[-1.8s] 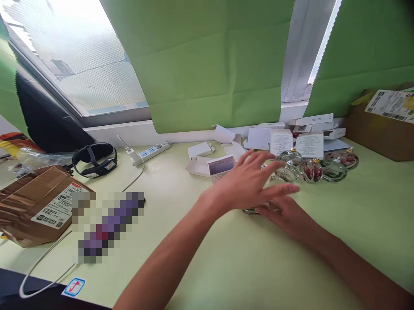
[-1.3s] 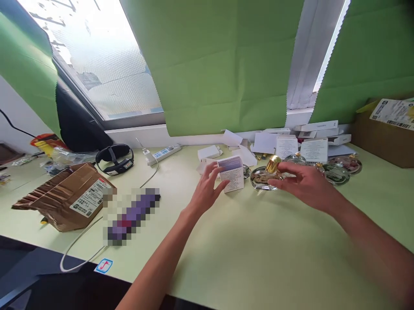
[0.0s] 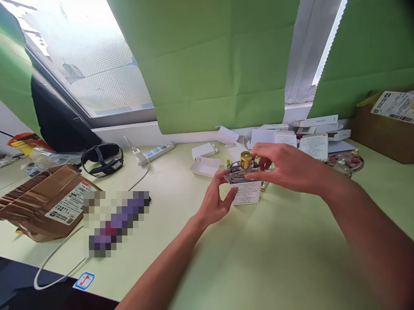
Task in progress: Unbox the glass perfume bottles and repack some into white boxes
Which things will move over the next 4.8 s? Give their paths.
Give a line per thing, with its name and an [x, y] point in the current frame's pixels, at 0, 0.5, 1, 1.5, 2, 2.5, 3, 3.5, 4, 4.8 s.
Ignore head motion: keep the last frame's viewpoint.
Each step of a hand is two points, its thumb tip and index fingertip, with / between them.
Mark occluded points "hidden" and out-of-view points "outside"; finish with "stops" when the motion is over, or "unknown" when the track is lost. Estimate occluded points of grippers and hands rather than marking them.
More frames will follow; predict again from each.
round glass perfume bottle with gold cap: [244, 171] [242, 174] [243, 175] [243, 177] [243, 178] [244, 180] stops
right hand: [248, 176]/[249, 168] [247, 181]/[253, 173] [246, 182]/[256, 175] [245, 178]/[245, 170] [246, 170]/[244, 171] [246, 173]/[244, 172] [245, 173]/[246, 174] [242, 168]/[247, 174] [243, 167]/[246, 173] [241, 171]/[247, 179]

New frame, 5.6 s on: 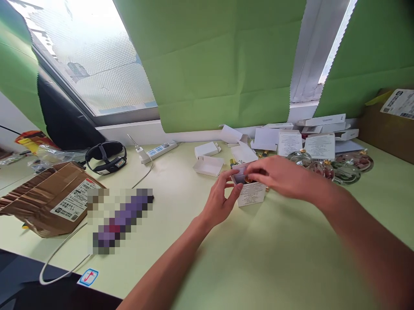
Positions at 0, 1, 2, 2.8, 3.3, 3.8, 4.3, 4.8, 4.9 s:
left hand: [241, 187]/[240, 172] [240, 187]/[242, 172] [237, 181]/[240, 174] [236, 181]/[243, 182] [238, 181]/[243, 183] [239, 181]/[240, 183] [241, 185]/[246, 179] [241, 186]/[249, 182] [241, 185]/[249, 182]
right hand: [250, 174]/[248, 180] [268, 177]/[261, 179] [260, 180]/[254, 181] [260, 183]/[260, 183] [258, 168]/[252, 171] [258, 180]/[249, 178] [258, 182]/[248, 178] [258, 180]/[249, 176] [258, 177]/[250, 177]

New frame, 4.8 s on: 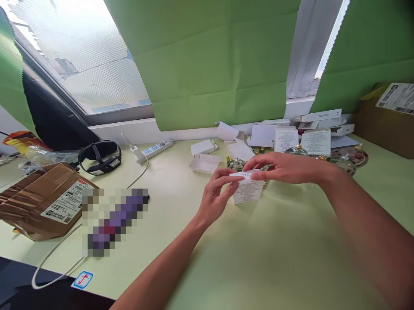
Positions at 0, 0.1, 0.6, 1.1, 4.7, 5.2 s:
left hand: [237, 183]/[244, 179] [237, 183]/[244, 180] [235, 178]/[239, 170] stops

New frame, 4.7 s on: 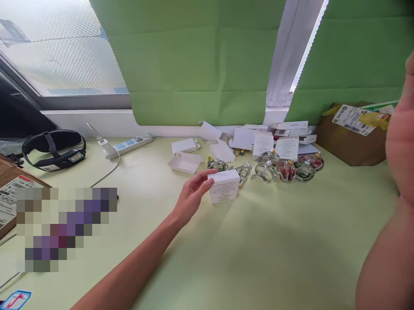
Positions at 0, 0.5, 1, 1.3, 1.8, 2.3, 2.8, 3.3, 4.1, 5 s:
small white perfume box: [224, 187] [224, 187] [223, 188] [223, 188] [223, 188] [222, 188] [223, 188] [223, 187] [218, 187] [198, 142]
left hand: [211, 181]/[215, 173] [212, 181]/[215, 174] [212, 180]/[216, 174] [212, 181]/[217, 173] [212, 181]/[218, 172] [212, 181]/[217, 171] [212, 181]/[217, 172] [212, 181]/[218, 174] [211, 187]/[218, 175] [198, 134]/[197, 127]

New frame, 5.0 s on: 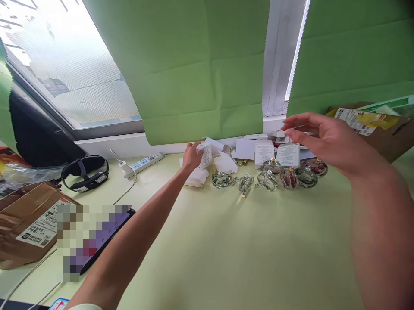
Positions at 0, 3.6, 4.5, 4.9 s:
small white perfume box: [204, 156] [195, 160] stops
white perfume box with red rose picture: [288, 156] [283, 126] [249, 214] [236, 207]
left hand: [202, 149]/[201, 142] [216, 191]/[216, 180] [234, 205]/[224, 184] [224, 196]/[218, 189]
right hand: [288, 131]/[284, 125] [286, 123]/[300, 114] [247, 209]/[228, 214] [270, 234]/[248, 185]

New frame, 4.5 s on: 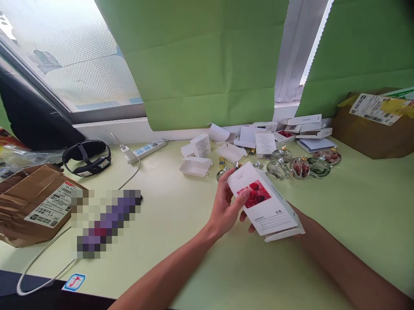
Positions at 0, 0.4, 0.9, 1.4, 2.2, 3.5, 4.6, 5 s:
white perfume box with red rose picture: [263, 201] [250, 194] [245, 195] [242, 195] [240, 197] [240, 199] [237, 194] [237, 193]
left hand: [246, 192]/[235, 171] [236, 183]/[228, 176] [232, 183]/[223, 180] [229, 184]/[220, 181] [228, 184]/[222, 185] [226, 183]/[227, 180] [224, 182]/[223, 177] [224, 182]/[223, 176]
right hand: [259, 196]/[237, 201] [287, 221]/[259, 173] [271, 216]/[254, 185] [266, 219]/[252, 189] [263, 223]/[252, 195] [267, 220]/[250, 205] [251, 230]/[247, 181] [251, 230]/[247, 178]

